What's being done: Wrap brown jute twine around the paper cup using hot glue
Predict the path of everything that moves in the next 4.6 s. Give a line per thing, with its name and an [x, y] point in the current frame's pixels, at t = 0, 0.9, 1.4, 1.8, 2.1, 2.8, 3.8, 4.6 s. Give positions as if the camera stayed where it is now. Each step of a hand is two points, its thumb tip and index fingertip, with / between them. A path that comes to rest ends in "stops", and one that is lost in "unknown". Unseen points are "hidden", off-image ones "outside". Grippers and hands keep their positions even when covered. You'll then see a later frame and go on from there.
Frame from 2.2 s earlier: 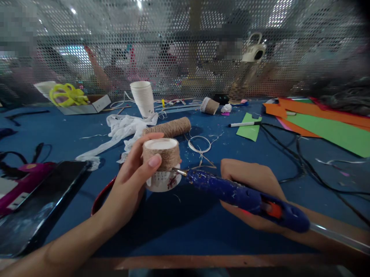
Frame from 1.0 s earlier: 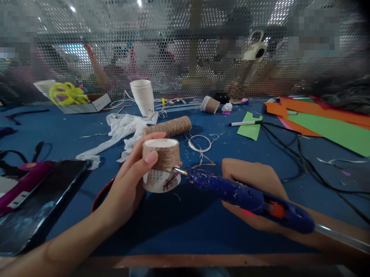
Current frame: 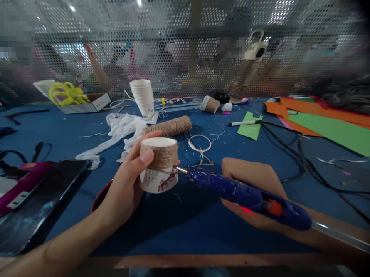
twine-wrapped floral paper cup: [159, 165] [165, 167] [174, 173] [174, 173] [177, 174] [179, 176] [182, 180] [173, 171]
blue hot glue gun: [244, 195] [259, 166] [242, 169] [239, 159] [234, 154] [231, 155] [237, 160] [237, 160]
left hand: [154, 145]/[160, 132] [159, 150]/[168, 142] [171, 154]/[174, 148] [174, 155]/[172, 148] [176, 157]/[176, 149] [173, 162]/[177, 149] [178, 165]/[182, 152] [172, 149]/[177, 146]
right hand: [222, 191]/[239, 195] [217, 168]/[214, 164] [202, 184]/[214, 177] [202, 176]/[220, 174] [203, 170]/[215, 174] [201, 173]/[211, 175] [201, 178]/[219, 175] [201, 176]/[215, 174]

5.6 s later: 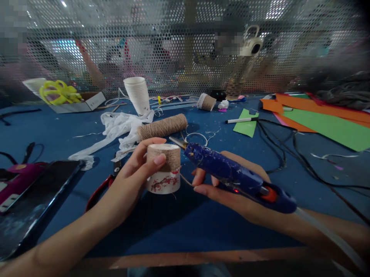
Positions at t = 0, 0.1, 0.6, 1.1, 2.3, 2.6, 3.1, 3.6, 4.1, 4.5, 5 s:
twine-wrapped floral paper cup: [164, 168] [163, 168] [165, 169] [168, 170] [156, 163] [157, 163] [156, 161] [159, 164] [160, 166] stops
blue hot glue gun: [236, 176] [234, 177] [230, 176] [234, 180] [242, 187] [241, 191] [239, 190] [234, 196] [241, 194] [244, 197] [245, 199]
left hand: [166, 153]/[163, 142] [163, 153]/[161, 139] [165, 157]/[166, 141] [173, 162]/[168, 145] [150, 149]/[155, 135] [156, 152]/[156, 137] [154, 150]/[155, 135] [158, 154]/[157, 139] [160, 151]/[160, 138] [159, 150]/[163, 139] [159, 148]/[164, 138]
right hand: [196, 189]/[209, 189] [197, 196]/[206, 189] [194, 196]/[199, 181] [194, 194]/[205, 189] [213, 189]/[224, 193] [214, 193]/[229, 194] [219, 186]/[231, 189] [218, 189]/[230, 192] [222, 188]/[235, 191] [223, 193]/[237, 195] [225, 195]/[236, 195]

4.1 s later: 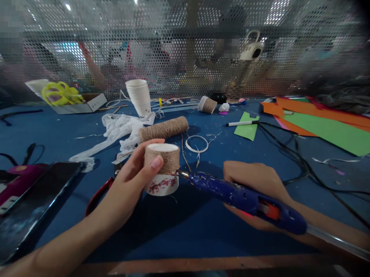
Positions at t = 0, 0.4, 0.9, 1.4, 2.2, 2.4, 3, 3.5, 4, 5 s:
twine-wrapped floral paper cup: [162, 169] [163, 171] [163, 171] [161, 170] [161, 169] [168, 171] [176, 176] [175, 177] [177, 179] [181, 182]
blue hot glue gun: [243, 199] [247, 203] [247, 205] [246, 201] [248, 195] [254, 184] [242, 179] [249, 169] [244, 162] [236, 162]
left hand: [162, 155]/[162, 141] [161, 154]/[164, 142] [161, 152]/[165, 141] [156, 149]/[161, 136] [152, 148]/[160, 139] [161, 149]/[168, 144] [172, 159]/[176, 149] [178, 161]/[176, 151] [177, 166]/[178, 154] [175, 167]/[181, 154]
right hand: [224, 192]/[237, 196] [225, 198]/[239, 200] [227, 200]/[238, 200] [223, 199]/[238, 199] [222, 192]/[239, 196] [218, 180]/[223, 183] [204, 189]/[207, 184] [207, 186]/[228, 185] [205, 180]/[217, 183] [203, 181]/[220, 182]

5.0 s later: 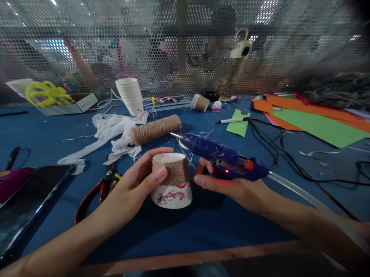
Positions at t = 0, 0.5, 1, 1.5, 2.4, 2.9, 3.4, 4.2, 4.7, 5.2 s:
twine-wrapped floral paper cup: [171, 180] [172, 182] [173, 182] [173, 183] [167, 181] [167, 189] [169, 190] [173, 204] [170, 206] [169, 225]
blue hot glue gun: [224, 158] [224, 159] [223, 161] [222, 162] [220, 157] [228, 155] [252, 162] [231, 148] [195, 140] [199, 136]
spool of brown jute twine: [156, 130] [156, 130] [156, 130] [156, 130] [156, 130] [157, 131] [157, 136] [154, 136] [148, 134] [158, 114]
left hand: [165, 165]/[172, 152] [165, 166]/[173, 153] [162, 166]/[172, 152] [166, 167]/[175, 153] [165, 164]/[171, 152] [167, 169]/[176, 158] [172, 172]/[183, 162] [177, 192]/[192, 172] [174, 194]/[192, 175] [166, 224]/[197, 184]
right hand: [193, 178]/[210, 177] [193, 179]/[210, 179] [193, 181]/[210, 176] [194, 182]/[205, 171] [191, 177]/[207, 171] [196, 176]/[212, 170] [203, 193]/[228, 187] [209, 154]/[205, 173] [181, 148]/[175, 145] [183, 143]/[175, 143]

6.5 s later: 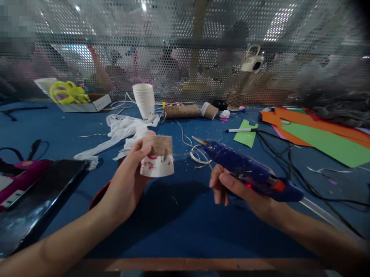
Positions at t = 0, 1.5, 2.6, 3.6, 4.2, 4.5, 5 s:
twine-wrapped floral paper cup: [158, 156] [162, 164] [162, 165] [161, 164] [163, 165] [161, 166] [161, 167]
blue hot glue gun: [249, 170] [243, 190] [244, 191] [246, 195] [248, 201] [247, 197] [245, 196]
left hand: [154, 145]/[157, 135] [157, 158]/[158, 137] [157, 158]/[157, 138] [157, 161]/[155, 138] [156, 163]/[155, 139] [157, 159]/[156, 138] [159, 157]/[159, 138]
right hand: [219, 177]/[215, 183] [216, 191]/[226, 203] [217, 191]/[229, 203] [218, 194]/[229, 203] [217, 199]/[230, 206] [218, 196]/[231, 205] [216, 194]/[228, 203]

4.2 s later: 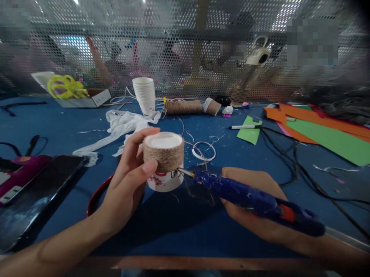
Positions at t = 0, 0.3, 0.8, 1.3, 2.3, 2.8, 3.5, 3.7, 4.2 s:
twine-wrapped floral paper cup: [164, 162] [162, 162] [162, 164] [161, 162] [177, 170] [179, 172] [182, 173] stops
blue hot glue gun: [254, 201] [253, 196] [251, 195] [251, 181] [243, 181] [245, 170] [238, 164] stops
left hand: [157, 159]/[156, 135] [158, 156]/[156, 133] [160, 153]/[160, 133] [156, 144]/[162, 133] [177, 160]/[173, 145] [181, 163]/[176, 147] [186, 174]/[180, 150] stops
right hand: [220, 198]/[235, 206] [222, 194]/[236, 204] [220, 193]/[232, 202] [218, 181]/[232, 193] [204, 190]/[214, 181] [207, 180]/[215, 178] [206, 176]/[221, 178] stops

